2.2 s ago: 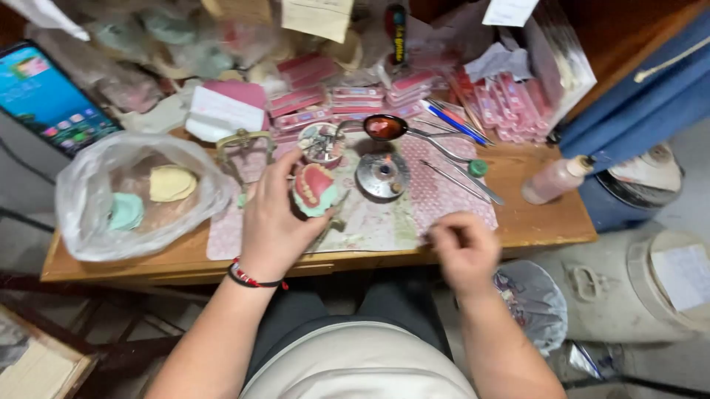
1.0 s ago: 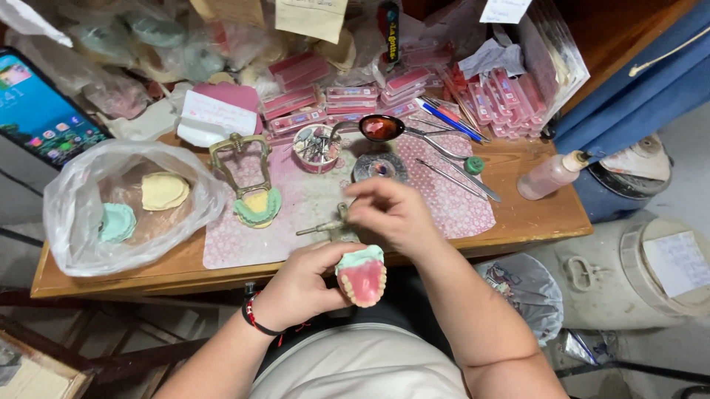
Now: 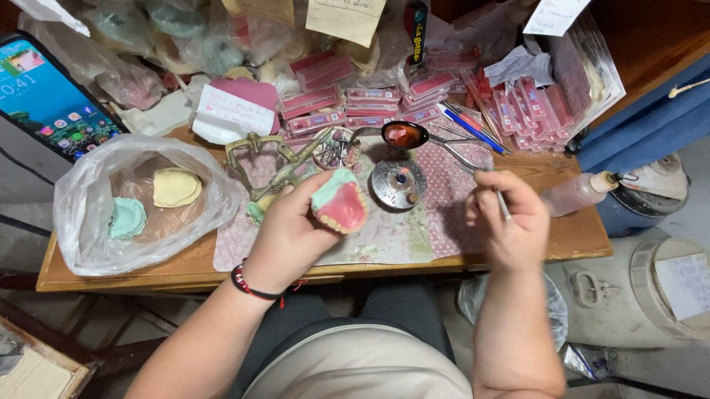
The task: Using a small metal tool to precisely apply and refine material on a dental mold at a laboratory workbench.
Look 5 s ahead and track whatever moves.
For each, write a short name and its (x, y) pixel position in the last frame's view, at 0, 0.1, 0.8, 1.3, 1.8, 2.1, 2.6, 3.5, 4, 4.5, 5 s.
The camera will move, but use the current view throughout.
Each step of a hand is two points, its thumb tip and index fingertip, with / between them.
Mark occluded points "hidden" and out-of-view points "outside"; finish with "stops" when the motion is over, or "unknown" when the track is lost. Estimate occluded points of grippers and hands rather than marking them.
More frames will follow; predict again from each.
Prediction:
green dental cast with pink wax denture on metal articulator arm: (339, 203) (350, 199) (357, 200) (359, 205) (359, 205) (360, 205) (362, 207) (366, 208) stops
thin metal wax spatula: (500, 202) (483, 193) (444, 182) (444, 179) (446, 180) (469, 164) (460, 155) (445, 188) (430, 210) (430, 212) (436, 213)
left hand: (345, 229)/(336, 170) (354, 225)/(348, 167) (359, 226)/(353, 169) (359, 224)/(359, 171) (356, 226)/(358, 172) (357, 231)/(359, 177) (358, 228)/(361, 176) (359, 231)/(360, 183) (362, 230)/(360, 184) stops
right hand: (479, 193)/(478, 178) (461, 185)/(464, 169) (459, 178)/(446, 178) (457, 176)/(444, 174) (463, 174)/(444, 172) (483, 160)/(469, 156) (483, 152)/(466, 151) (474, 185)/(454, 185) (446, 211)/(430, 208) (444, 216)/(427, 211) (455, 216)/(437, 212)

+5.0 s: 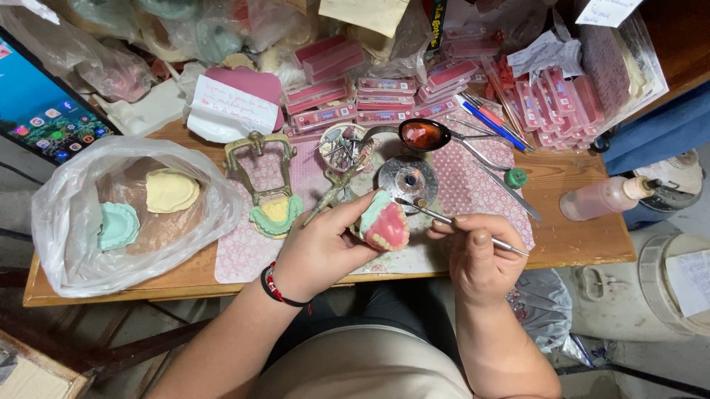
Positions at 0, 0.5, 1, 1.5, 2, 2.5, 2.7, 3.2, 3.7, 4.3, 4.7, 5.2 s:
thin metal wax spatula: (460, 228) (484, 165) (479, 197) (443, 238) (447, 241) (452, 240) (452, 240) (448, 244) (441, 251) (446, 249) (465, 193) (476, 190)
left hand: (379, 246)/(374, 194) (380, 243)/(375, 188) (373, 241)/(371, 183) (378, 237)/(375, 183) (378, 239)/(375, 185) (379, 242)/(376, 188) (377, 243)/(374, 189) (379, 241)/(376, 186) (382, 245)/(376, 188) (376, 247)/(373, 188) (371, 244)/(365, 186) (369, 240)/(361, 186)
right hand: (480, 232)/(458, 224) (497, 161)/(485, 157) (496, 194)/(474, 188) (450, 243)/(439, 235) (443, 246)/(437, 235) (451, 245)/(445, 236) (448, 245)/(441, 236) (447, 252)/(440, 239) (444, 266)/(433, 248) (454, 263)/(440, 248) (481, 186)/(464, 187) (499, 185)/(475, 183)

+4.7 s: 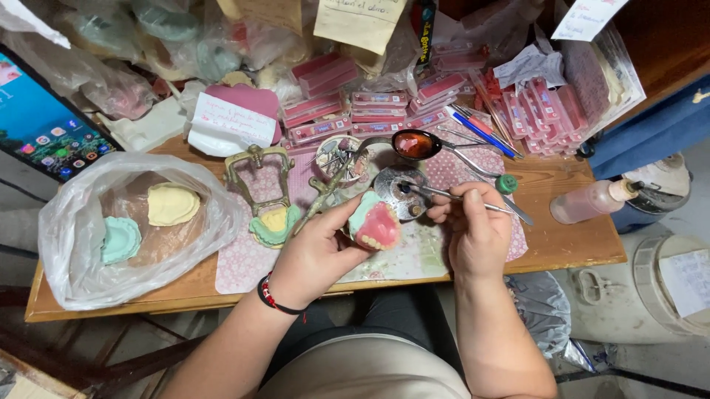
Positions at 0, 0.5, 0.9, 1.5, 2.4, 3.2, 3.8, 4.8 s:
thin metal wax spatula: (457, 198) (468, 196) (476, 168) (441, 221) (449, 230) (477, 186) (426, 240) (434, 238)
right hand: (472, 192)/(456, 193) (489, 190)/(467, 189) (491, 160)/(474, 160) (468, 218)/(445, 218) (468, 231)/(447, 230) (492, 181)/(472, 177) (438, 240)/(419, 237) (442, 238)/(427, 235)

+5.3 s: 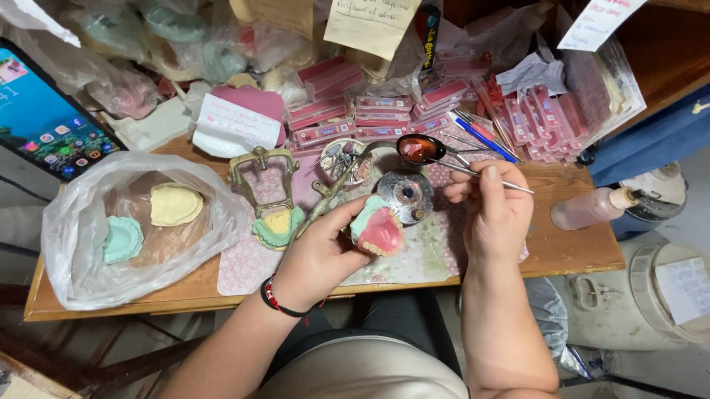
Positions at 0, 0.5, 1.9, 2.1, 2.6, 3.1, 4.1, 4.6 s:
thin metal wax spatula: (477, 174) (452, 234) (443, 249) (486, 217) (486, 188) (438, 241) (488, 189) (488, 191)
right hand: (491, 168)/(476, 168) (476, 229)/(452, 231) (455, 256)/(438, 247) (505, 217)/(484, 214) (505, 182)/(486, 179) (459, 244)/(438, 239) (505, 181)/(487, 178) (510, 186)/(488, 183)

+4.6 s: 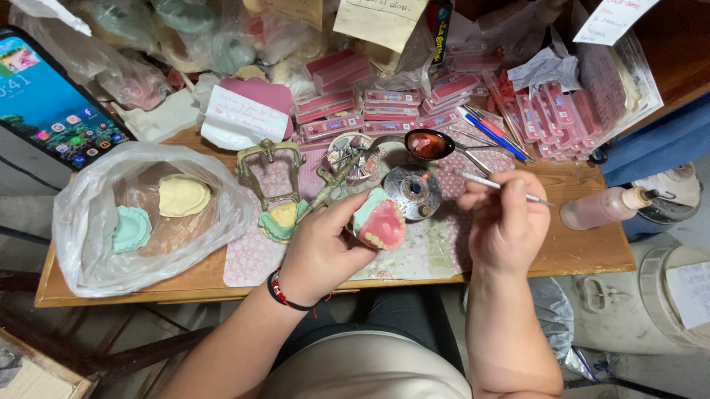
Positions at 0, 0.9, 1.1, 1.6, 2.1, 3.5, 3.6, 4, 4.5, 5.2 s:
green dental cast with pink wax denture on metal articulator arm: (378, 219) (381, 220) (381, 220) (380, 217) (376, 214) (374, 215) (373, 215) (375, 208) (374, 191) (375, 191)
thin metal wax spatula: (498, 187) (461, 230) (461, 232) (493, 179) (494, 199) (435, 258) (436, 255) (497, 181) (496, 182) (448, 232)
left hand: (377, 244)/(376, 192) (371, 244)/(374, 197) (368, 243)/(374, 196) (374, 243)/(372, 190) (372, 239)/(369, 179) (376, 236)/(369, 180) (377, 236)/(370, 178) (370, 232)/(366, 173) (351, 217)/(347, 160) (349, 217)/(350, 160)
right hand: (521, 182)/(498, 179) (482, 234)/(458, 228) (482, 236)/(460, 232) (509, 175)/(487, 170) (512, 195)/(488, 187) (451, 270)/(430, 257) (455, 267)/(431, 254) (508, 178)/(494, 171) (507, 178)/(489, 170) (466, 236)/(444, 228)

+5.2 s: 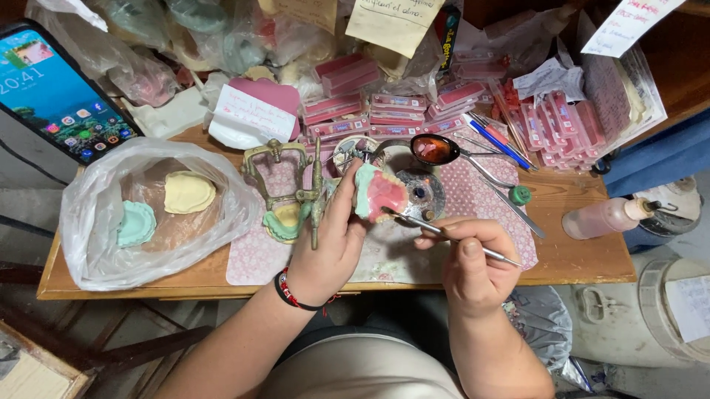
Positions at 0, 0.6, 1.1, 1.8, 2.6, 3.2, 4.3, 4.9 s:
green dental cast with pink wax denture on metal articulator arm: (379, 194) (379, 193) (377, 193) (373, 196) (372, 208) stops
thin metal wax spatula: (451, 237) (447, 245) (445, 247) (479, 195) (479, 199) (479, 200) (437, 273) (435, 273)
left hand: (353, 219)/(356, 163) (354, 218)/(354, 162) (360, 217)/(355, 165) (363, 223)/(355, 165) (364, 231)/(359, 169) (364, 230)/(359, 169) (363, 227)/(358, 169) (366, 220)/(356, 170)
right hand: (469, 241)/(447, 234) (460, 256)/(440, 242) (455, 259)/(434, 244) (500, 187)/(482, 191) (500, 192)/(480, 193) (500, 192)/(480, 194) (442, 287)/(424, 266) (441, 293)/(426, 267)

